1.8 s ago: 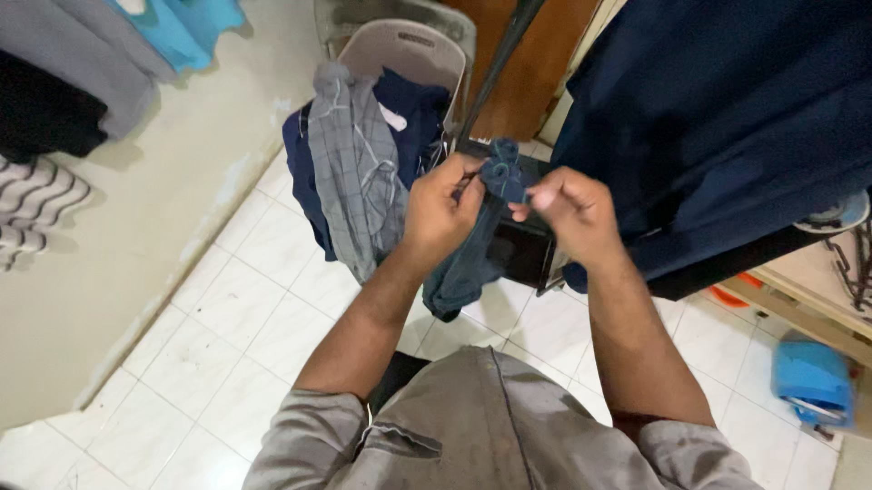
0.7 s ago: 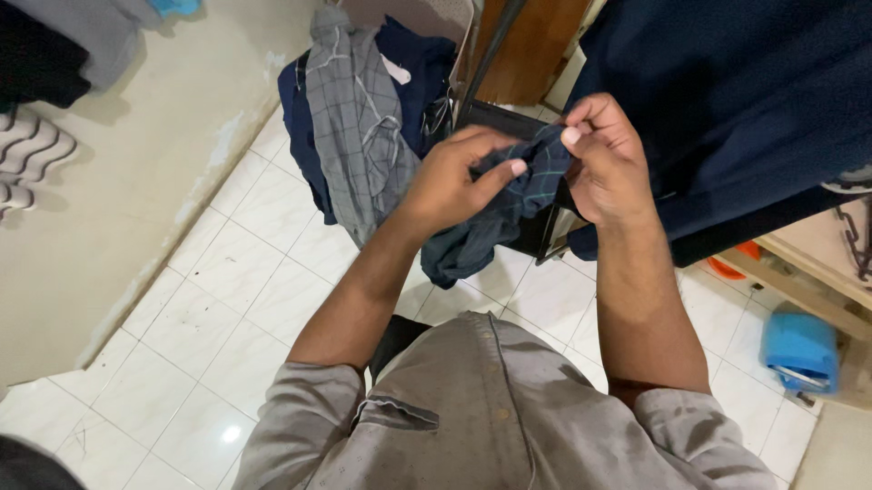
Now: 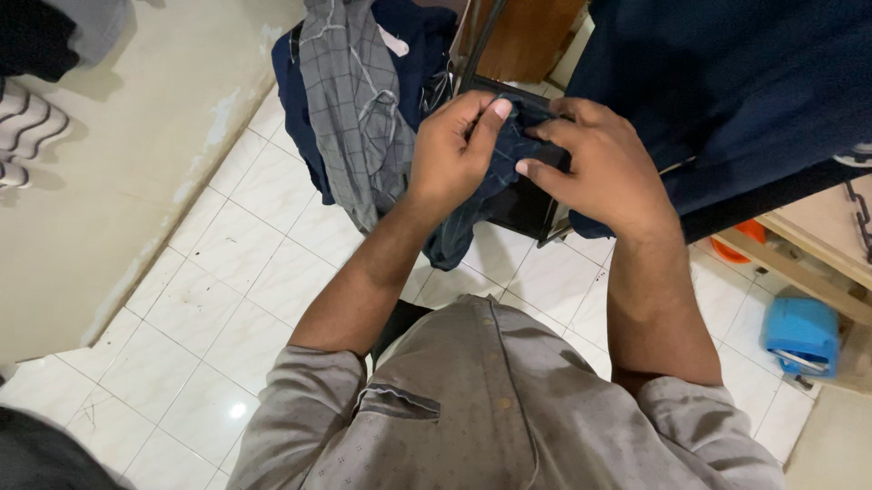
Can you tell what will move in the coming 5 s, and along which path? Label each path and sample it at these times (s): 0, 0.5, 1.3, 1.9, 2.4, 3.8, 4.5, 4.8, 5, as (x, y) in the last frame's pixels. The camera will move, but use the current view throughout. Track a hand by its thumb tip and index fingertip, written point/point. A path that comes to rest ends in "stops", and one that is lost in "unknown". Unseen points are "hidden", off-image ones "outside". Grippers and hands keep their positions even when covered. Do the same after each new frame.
dark blue-green plaid shirt: (482, 191) (488, 175) (491, 195) (494, 194) (497, 194) (484, 156) (500, 183) stops
left hand: (504, 107)/(500, 114) (484, 103)/(479, 78) (508, 126)/(501, 118) (510, 126)/(503, 112) (507, 143)/(498, 118) (448, 88)/(446, 62) (502, 119)/(511, 101) (497, 119)/(510, 107) (507, 124)/(516, 107)
right hand: (525, 169)/(539, 133) (536, 127)/(549, 120) (536, 132)/(541, 114) (537, 114)/(537, 107) (523, 133)/(529, 113) (576, 108)/(587, 100) (519, 115)/(532, 110) (520, 112)/(537, 106) (526, 109)/(534, 105)

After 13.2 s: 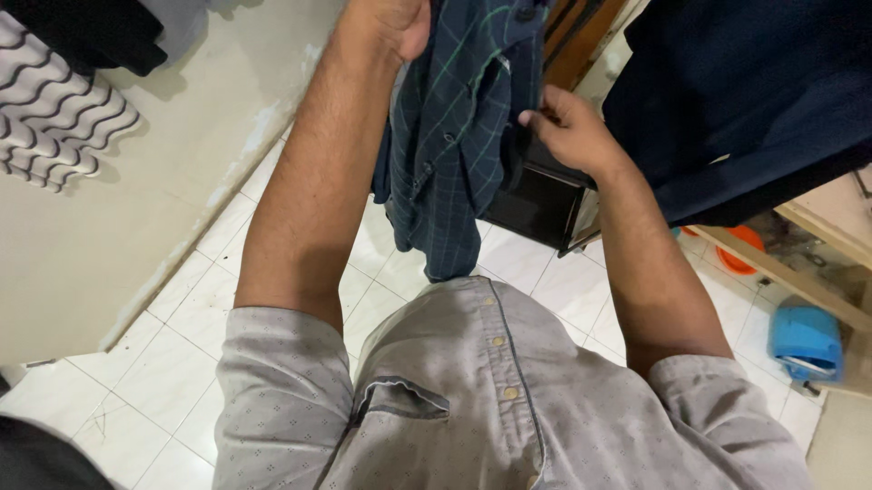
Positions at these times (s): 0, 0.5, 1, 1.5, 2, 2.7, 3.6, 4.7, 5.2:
dark blue-green plaid shirt: (456, 122) (492, 119) (475, 132) (486, 165) (495, 186) (493, 178) (461, 171) (462, 176) (470, 177)
right hand: (527, 116)/(530, 111) (601, 26)/(604, 18) (532, 54)/(545, 46) (532, 72)/(539, 62) (569, 14)/(574, 24) (555, 23)/(559, 35) (512, 91)/(513, 96) (507, 92)/(505, 90) (508, 101)/(522, 92)

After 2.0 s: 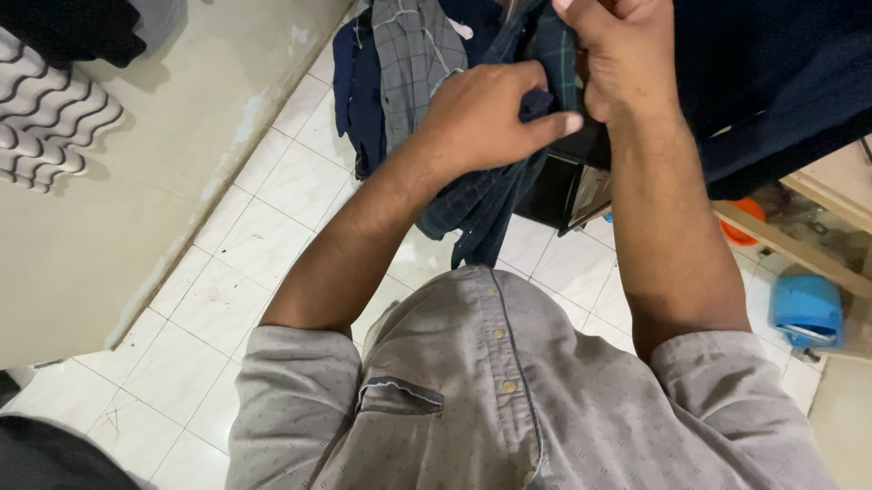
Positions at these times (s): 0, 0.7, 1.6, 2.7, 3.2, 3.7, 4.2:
dark blue-green plaid shirt: (493, 180) (491, 171) (458, 164) (460, 169) (467, 170) (472, 185) (472, 186)
left hand: (562, 120)/(535, 97) (541, 82)/(511, 95) (496, 51)/(472, 96) (485, 74)/(486, 82) (501, 83)/(508, 91) (497, 111)/(503, 73) (497, 97)/(499, 77)
right hand: outside/(572, 7) (552, 6)/(556, 20) (509, 80)/(510, 84) (504, 80)/(501, 79) (505, 90)/(519, 80) (512, 108)/(523, 99) (529, 85)/(526, 78)

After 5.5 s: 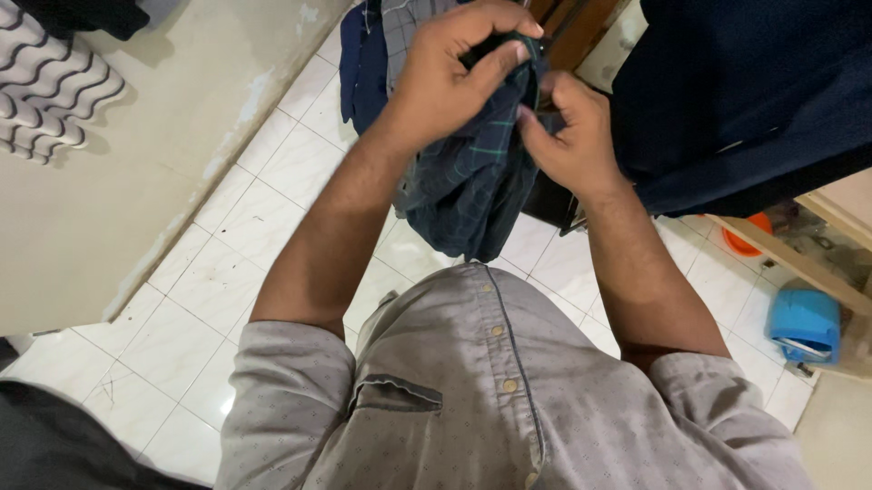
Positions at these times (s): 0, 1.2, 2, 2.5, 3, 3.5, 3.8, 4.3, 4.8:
dark blue-green plaid shirt: (474, 163) (462, 149) (479, 173) (479, 172) (466, 163) (468, 152) (459, 151) (479, 170) (483, 179)
left hand: (520, 49)/(532, 29) outside (490, 85)/(488, 100) (486, 81)/(491, 93) (464, 70)/(468, 79) (454, 59)/(456, 66) (443, 49)/(448, 58) (480, 101)/(475, 108) (495, 102)/(491, 109)
right hand: (524, 110)/(537, 101) (518, 105)/(527, 110) (501, 110)/(508, 110) (499, 109)/(512, 86) (523, 89)/(531, 92) (529, 99)/(537, 101) (516, 124)/(519, 124) (525, 96)/(523, 101) (517, 99)/(513, 102)

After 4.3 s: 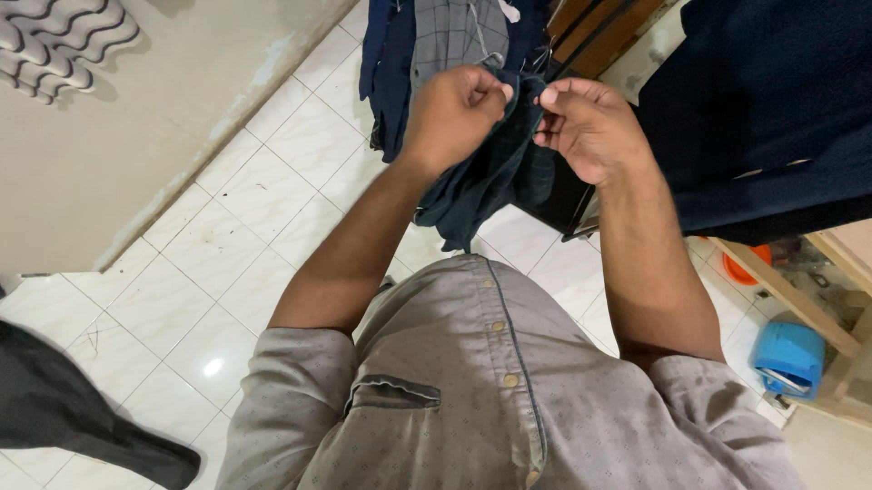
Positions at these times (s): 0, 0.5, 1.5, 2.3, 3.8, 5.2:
dark blue-green plaid shirt: (496, 163) (499, 172) (493, 179) (483, 182) (495, 153) (485, 174)
left hand: (506, 92)/(499, 99) (521, 95)/(515, 101) (512, 93)/(514, 103) (526, 64)/(526, 70) (504, 80)/(501, 85) (513, 97)/(510, 102)
right hand: (551, 92)/(549, 97) (543, 94)/(539, 98) (518, 105)/(523, 94) (491, 128)/(529, 120) (547, 109)/(548, 111) (546, 109)/(545, 105)

